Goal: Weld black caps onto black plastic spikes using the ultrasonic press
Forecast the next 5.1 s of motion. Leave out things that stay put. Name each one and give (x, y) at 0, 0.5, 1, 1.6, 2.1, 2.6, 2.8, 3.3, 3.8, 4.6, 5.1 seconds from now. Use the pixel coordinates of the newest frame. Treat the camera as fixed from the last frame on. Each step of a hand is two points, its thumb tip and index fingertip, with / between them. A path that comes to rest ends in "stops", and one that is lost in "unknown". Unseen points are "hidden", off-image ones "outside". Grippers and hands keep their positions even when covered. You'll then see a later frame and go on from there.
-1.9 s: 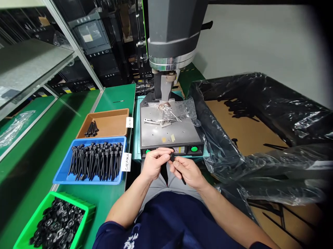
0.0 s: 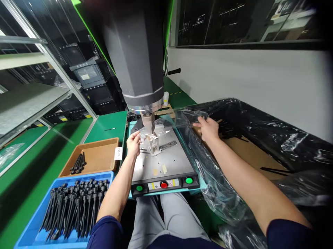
black plastic spike with cap: (207, 124) (221, 154) (160, 171) (149, 147) (144, 144) (145, 144) (145, 143) (146, 148) stops
clear plastic film sheet: (169, 129) (175, 141) (174, 141) (173, 138) (171, 138) (171, 138) (172, 139) (174, 141) (175, 140) stops
left hand: (141, 134)/(139, 132) (150, 141)/(148, 137) (150, 144)/(147, 137) (150, 144)/(147, 137) (150, 143)/(146, 135) (151, 145)/(147, 137) (151, 145)/(147, 137) (151, 147)/(147, 138) (152, 148)/(149, 139) (152, 150)/(151, 141) (153, 151)/(152, 145)
right hand: (198, 116)/(200, 118) (210, 132)/(213, 134) (156, 162)/(157, 158) (155, 141)/(155, 137) (150, 137)/(151, 134) (151, 138)/(153, 135) (151, 139)/(154, 135) (166, 151)/(166, 140) (180, 140)/(179, 140) (180, 142)/(180, 143) (181, 143)/(180, 145)

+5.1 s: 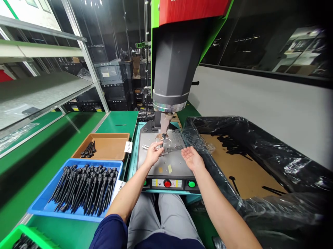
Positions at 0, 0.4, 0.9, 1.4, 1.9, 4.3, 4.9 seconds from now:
black plastic spike with cap: (164, 141) (164, 141) (164, 141) (164, 141) (164, 141) (164, 180) (155, 183)
left hand: (164, 148)/(163, 143) (161, 155)/(160, 148) (142, 181)/(137, 172) (141, 181)/(137, 172) (140, 179)/(138, 172) (153, 156)/(147, 152) (156, 181)/(157, 180)
right hand: (190, 146)/(189, 148) (196, 151)/(192, 154) (192, 184)/(198, 175) (192, 184)/(200, 176) (192, 184)/(200, 176) (163, 173)/(165, 165) (149, 183)/(153, 175)

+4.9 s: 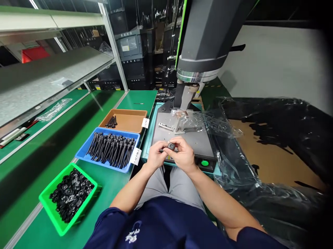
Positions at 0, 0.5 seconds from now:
black plastic spike with cap: (170, 147) (102, 144)
left hand: (170, 149)/(171, 148) (105, 142)/(107, 138)
right hand: (163, 149)/(168, 143) (171, 152)/(174, 144)

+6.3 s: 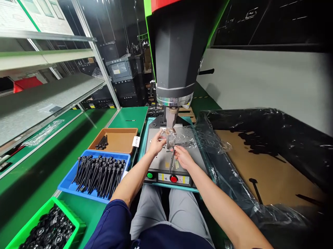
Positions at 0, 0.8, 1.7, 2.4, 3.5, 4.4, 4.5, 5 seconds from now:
black plastic spike with cap: (172, 160) (169, 140) stops
left hand: (168, 139)/(162, 129) (169, 134)/(166, 129) (167, 131)/(164, 127) (167, 136)/(165, 129) (167, 134)/(163, 127) (148, 177)/(145, 166) stops
right hand: (173, 146)/(173, 146) (173, 132)/(173, 129) (170, 131)/(170, 130) (198, 133)/(190, 133) (198, 137)/(193, 137) (200, 181)/(211, 173) stops

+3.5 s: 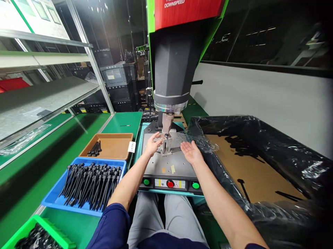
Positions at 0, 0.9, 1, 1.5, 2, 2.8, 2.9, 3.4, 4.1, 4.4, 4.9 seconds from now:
black plastic spike with cap: (165, 142) (165, 142) (165, 142) (165, 142) (165, 142) (165, 142) (165, 142) (165, 144) (169, 174) (167, 171) (158, 170)
left hand: (163, 139)/(159, 132) (144, 183)/(141, 172) (144, 184)/(140, 172) (144, 183)/(140, 172) (146, 166)/(145, 161) (163, 138)/(160, 137) (164, 138)/(160, 137) (164, 139)/(160, 133) (161, 152)/(159, 146) (163, 175)/(162, 169) (161, 176)/(162, 176)
right hand: (192, 141)/(187, 141) (196, 185)/(204, 177) (195, 185)/(204, 177) (194, 186)/(205, 177) (195, 184)/(204, 176) (172, 154)/(171, 152) (172, 147)/(172, 144) (166, 135)/(165, 134) (167, 167)/(169, 160) (163, 171)/(166, 164) (159, 175)/(159, 163)

